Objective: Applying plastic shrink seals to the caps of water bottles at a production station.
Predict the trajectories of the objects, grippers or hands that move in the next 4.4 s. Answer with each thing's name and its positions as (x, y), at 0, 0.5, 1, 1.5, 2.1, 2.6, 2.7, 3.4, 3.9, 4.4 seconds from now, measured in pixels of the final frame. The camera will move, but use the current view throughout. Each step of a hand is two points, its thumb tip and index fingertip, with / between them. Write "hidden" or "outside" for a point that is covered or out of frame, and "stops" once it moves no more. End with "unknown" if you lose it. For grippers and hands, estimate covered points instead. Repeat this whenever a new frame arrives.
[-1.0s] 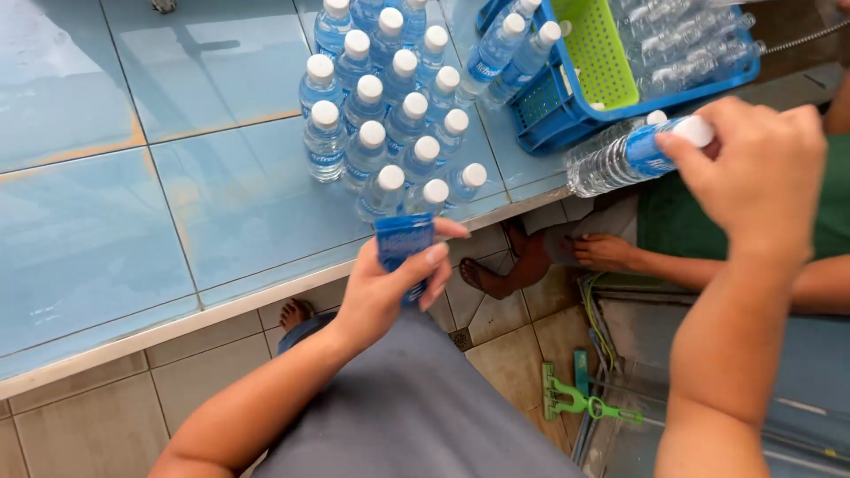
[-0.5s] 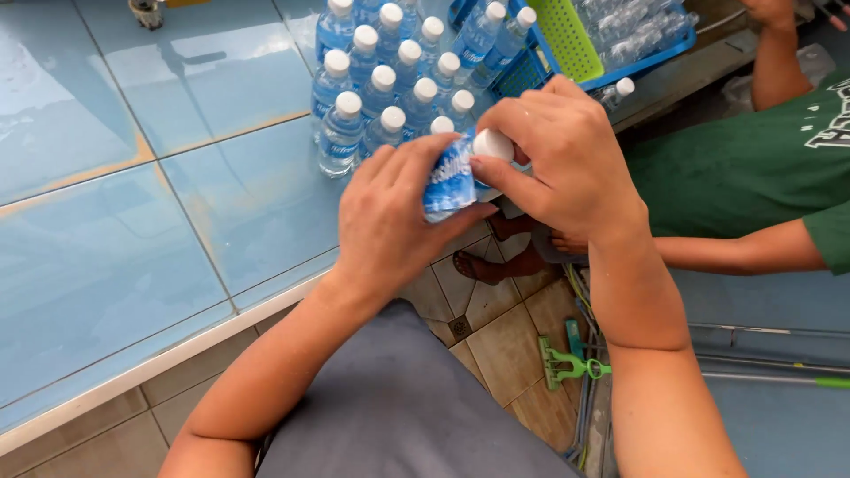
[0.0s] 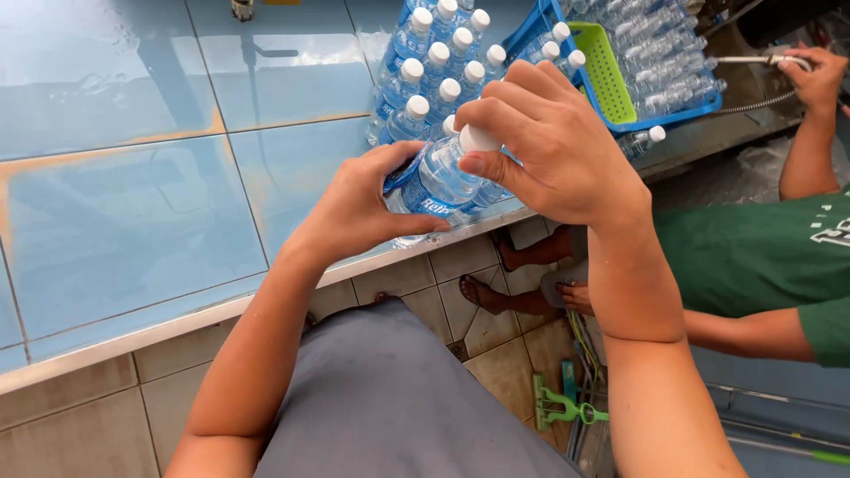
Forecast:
stack of blue plastic sleeves: (398, 178) (380, 140) (378, 152) (550, 143) (566, 153) (597, 182) (605, 184) (489, 193) (374, 201) (199, 251)
white-capped water bottle: (440, 181) (423, 178) (424, 159) stops
white-capped water bottle: (634, 146) (634, 146) (634, 146) (634, 146) (637, 146) (644, 150) (654, 154) (487, 196) (410, 224) (392, 207)
single blue plastic sleeve: hidden hidden hidden (601, 173) (658, 131) (657, 143) (670, 148) (473, 199) (398, 238) (385, 214)
left hand: (446, 228)/(436, 152) (398, 167)/(403, 132) (409, 146)/(410, 144) (570, 143)/(549, 149) (585, 155)/(579, 163) (621, 188)/(606, 196) (626, 190)/(618, 197) (507, 225)/(480, 167) (416, 267)/(403, 224) (203, 254)/(187, 236)
right hand: (466, 166)/(464, 129) (443, 157)/(447, 125) (439, 161)/(446, 114) (612, 180)/(618, 174) (670, 124)/(660, 121) (670, 140)/(676, 144) (683, 142)/(691, 148) (498, 189)/(510, 167) (453, 204)/(428, 170) (432, 195)/(419, 173)

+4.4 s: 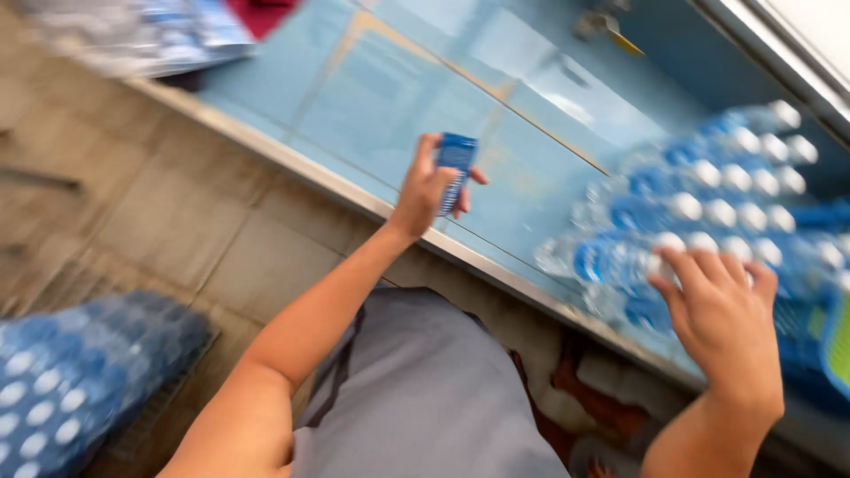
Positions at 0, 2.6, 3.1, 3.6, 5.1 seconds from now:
white-capped water bottle: (607, 259) (617, 276) stops
bunch of three labeled water bottles: (792, 264) (792, 264) (784, 257) (769, 316) (799, 319)
right hand: (654, 279)/(658, 254) (840, 257)/outside (807, 236)/(821, 248) (767, 303)/(760, 287) outside

